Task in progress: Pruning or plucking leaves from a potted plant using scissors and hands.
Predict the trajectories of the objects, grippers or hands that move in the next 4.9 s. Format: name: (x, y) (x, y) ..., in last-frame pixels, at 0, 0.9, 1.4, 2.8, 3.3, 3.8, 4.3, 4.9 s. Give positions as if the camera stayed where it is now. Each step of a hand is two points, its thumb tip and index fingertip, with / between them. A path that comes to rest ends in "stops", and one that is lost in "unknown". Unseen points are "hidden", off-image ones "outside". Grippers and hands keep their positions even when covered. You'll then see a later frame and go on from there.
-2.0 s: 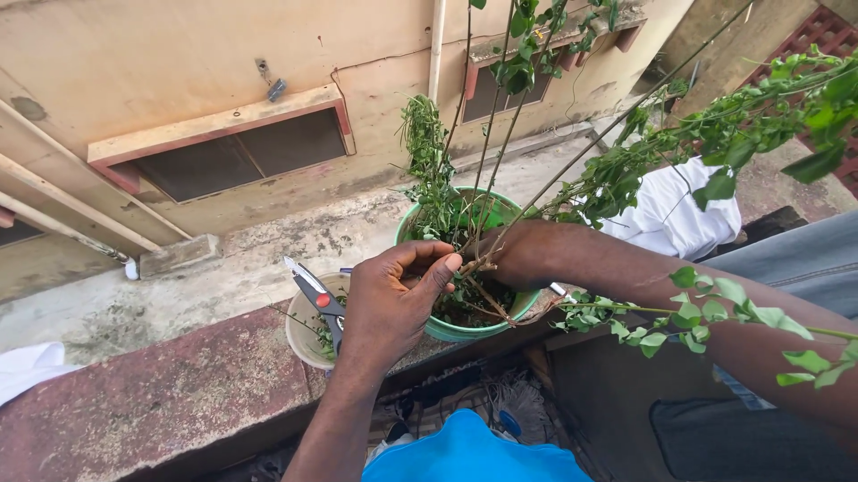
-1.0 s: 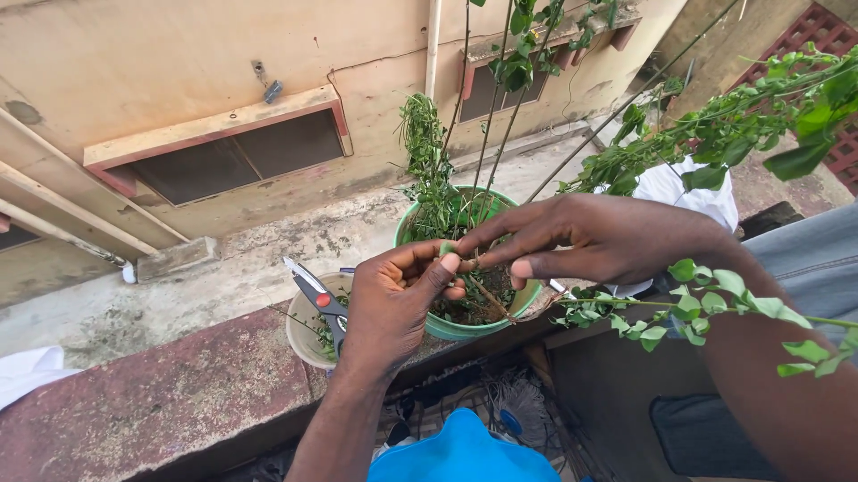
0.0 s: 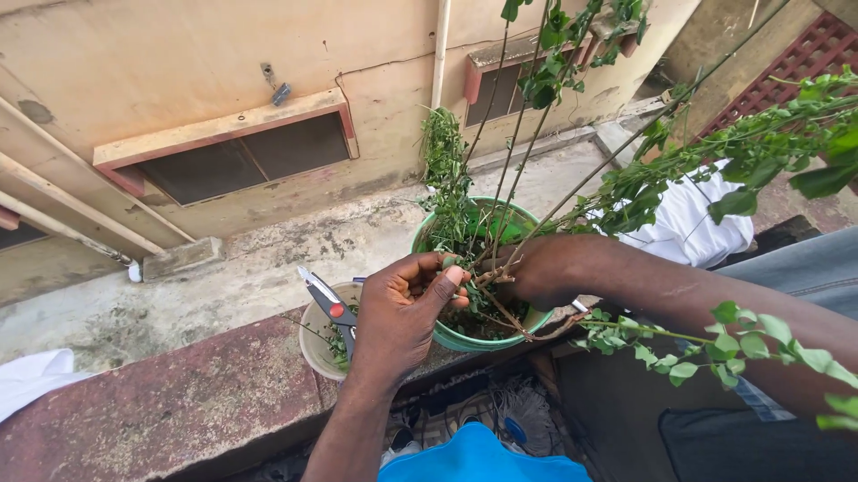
handful of small green leaves: (452, 264) (485, 277) (461, 277) (457, 281) (458, 282) (467, 282) (489, 301) (472, 288)
left hand: (455, 272)/(459, 256) (471, 277)/(483, 262) (454, 265)/(463, 257) (447, 262)/(463, 261) (448, 262)/(464, 260) (457, 265)/(472, 266) (472, 273)/(488, 273) (461, 266)/(470, 263)
right hand: (506, 298)/(499, 299) (543, 291)/(507, 277) (553, 277)/(511, 274) (494, 286)/(497, 279) (513, 271)/(512, 274) (569, 303)/(563, 297) (494, 289)/(482, 270) (543, 291)/(522, 283)

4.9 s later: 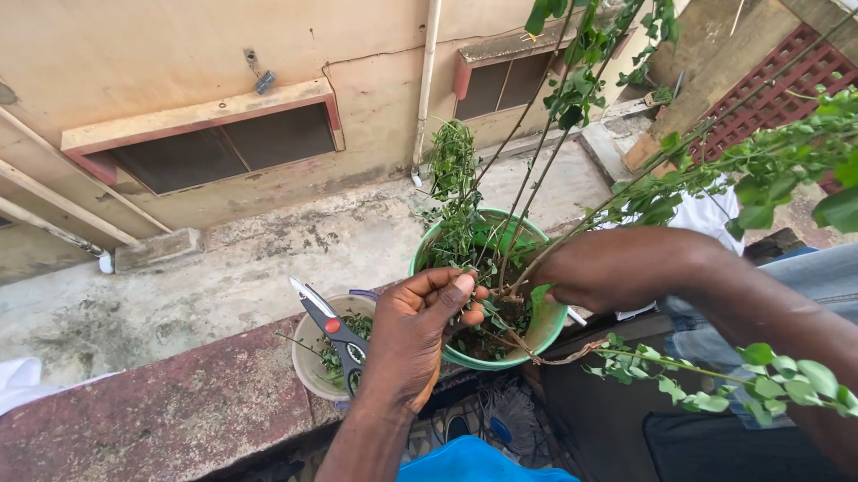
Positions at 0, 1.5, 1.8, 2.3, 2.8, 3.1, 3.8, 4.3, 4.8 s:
black-handled scissors with red pivot: (341, 337) (341, 337) (341, 337) (341, 337) (341, 337) (341, 337) (319, 356) (358, 363) (365, 386)
handful of small green leaves: (477, 303) (485, 287) (465, 290) (398, 287) (262, 334) (259, 348) (266, 344) (303, 352) (340, 355)
left hand: (467, 280)/(474, 275) (463, 281)/(476, 275) (448, 266)/(470, 272) (393, 297)/(398, 286) (252, 346)/(252, 332) (251, 358)/(254, 342) (261, 359)/(269, 342) (310, 359)/(314, 333) (309, 348)/(320, 319)
right hand: (550, 305)/(526, 295) (533, 308)/(523, 300) (493, 290)/(478, 273) (573, 277)/(528, 254) unknown

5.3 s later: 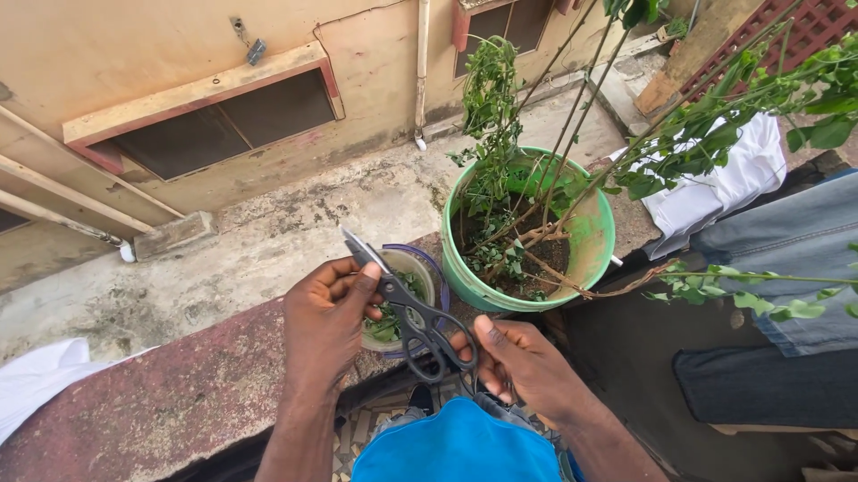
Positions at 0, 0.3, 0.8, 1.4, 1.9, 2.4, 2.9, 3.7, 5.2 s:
black-handled scissors with red pivot: (401, 296) (397, 299) (431, 327) (411, 315) stops
left hand: (377, 271)/(377, 267) (372, 273)/(353, 269) (436, 262)/(425, 234) (481, 265)/(446, 264) (486, 281)/(447, 272) (495, 302)/(450, 274) (500, 296)/(455, 269) (437, 313)/(447, 254) (495, 313)/(465, 253)
right hand: (476, 325)/(454, 349) (451, 335)/(440, 347) (464, 329)/(447, 349) (528, 345)/(499, 361) (532, 349)/(501, 359) (534, 347)/(500, 352) (538, 343)/(506, 343) (512, 317)/(496, 294) (550, 356)/(529, 348)

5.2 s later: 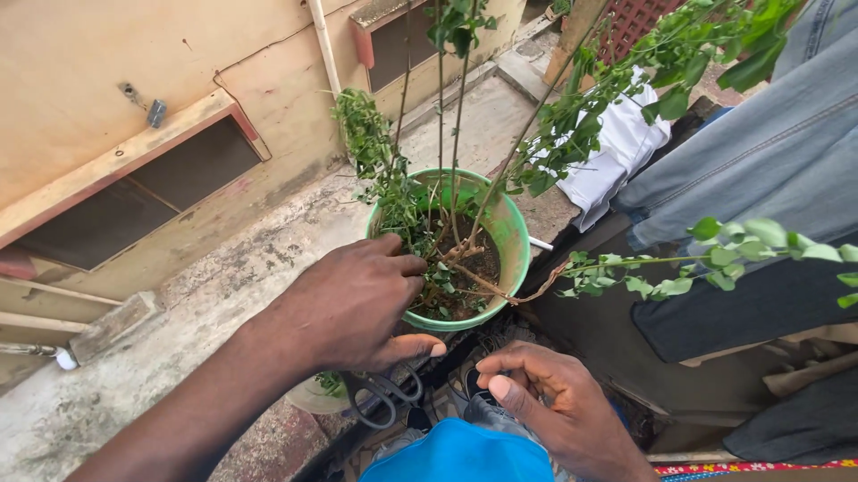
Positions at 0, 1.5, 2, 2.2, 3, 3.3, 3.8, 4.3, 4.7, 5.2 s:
small green leaf sprig: hidden hidden hidden hidden hidden hidden hidden (487, 252) (455, 265) (340, 341)
left hand: (434, 357)/(397, 300) (435, 321)/(428, 300) (433, 315)/(427, 296) (436, 316)/(428, 296) (449, 313)/(432, 292) (452, 313)/(433, 289) (453, 313)/(435, 291) (509, 267)/(479, 248) (454, 283)/(443, 272) (345, 351)/(328, 348)
right hand: (500, 380)/(483, 374) (546, 249)/(525, 240) (494, 257)/(494, 253) (492, 266)/(478, 265) (491, 286)/(472, 274) (486, 281)/(462, 275) (538, 249)/(488, 251) (552, 244)/(507, 248) (544, 241)/(499, 245) (502, 258)/(491, 257)

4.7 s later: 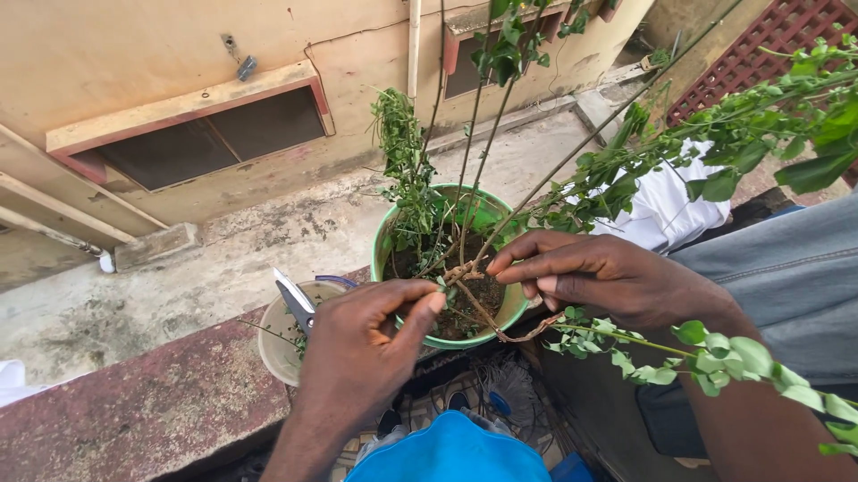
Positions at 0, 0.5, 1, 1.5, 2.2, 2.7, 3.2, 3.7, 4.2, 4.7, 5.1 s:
small green leaf sprig: (444, 287) (318, 324) (319, 321) (334, 309) hidden hidden hidden hidden hidden hidden hidden
left hand: (436, 305)/(431, 290) (318, 335)/(305, 327) (317, 335)/(310, 322) (330, 314)/(324, 305) (389, 309)/(383, 297) (390, 304)/(386, 291) (387, 296)/(383, 283) (367, 278)/(368, 266) (364, 274)/(369, 263) (362, 265)/(368, 257) (370, 273)/(378, 266)
right hand: (541, 291)/(495, 280) (500, 293)/(490, 288) (486, 300)/(462, 293) (488, 301)/(464, 293) (491, 315)/(454, 298) (561, 300)/(524, 281) (573, 453)/(554, 439) (438, 369)/(410, 315) (383, 375)/(394, 305) (347, 367)/(394, 304) (349, 364)/(394, 328)

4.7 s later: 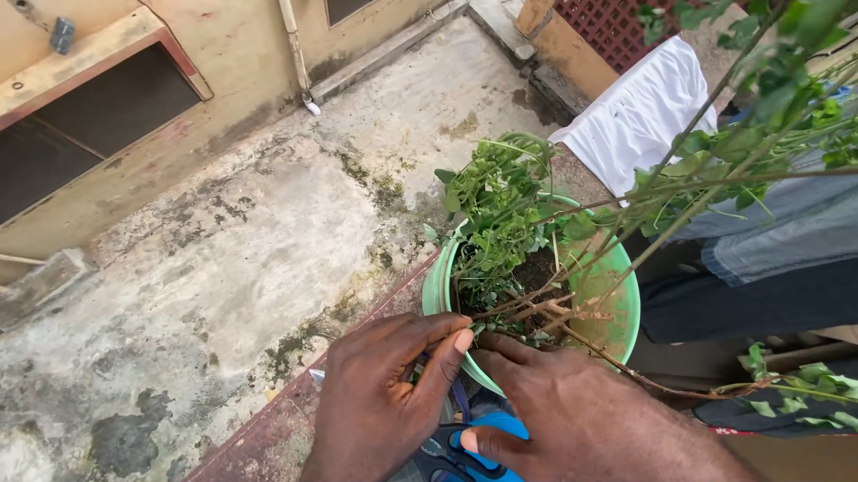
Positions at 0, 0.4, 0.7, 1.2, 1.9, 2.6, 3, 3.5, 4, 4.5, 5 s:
left hand: (466, 339)/(461, 321) (468, 338)/(464, 321) (463, 338)/(460, 321) (463, 331)/(461, 316) (460, 326)/(458, 315) (474, 335)/(489, 320) (478, 338)/(484, 326) (475, 333)/(481, 317) (467, 336)/(475, 321) (454, 334)/(465, 322) (456, 339)/(465, 329)
right hand: (475, 450)/(477, 346) (461, 437)/(474, 365) (461, 429)/(472, 356) (462, 418)/(474, 356) (518, 433)/(508, 354) (516, 441)/(496, 343) (540, 435)/(518, 338) (568, 437)/(559, 414) (524, 408)/(491, 385) (510, 402)/(486, 389) (513, 406)/(475, 374)

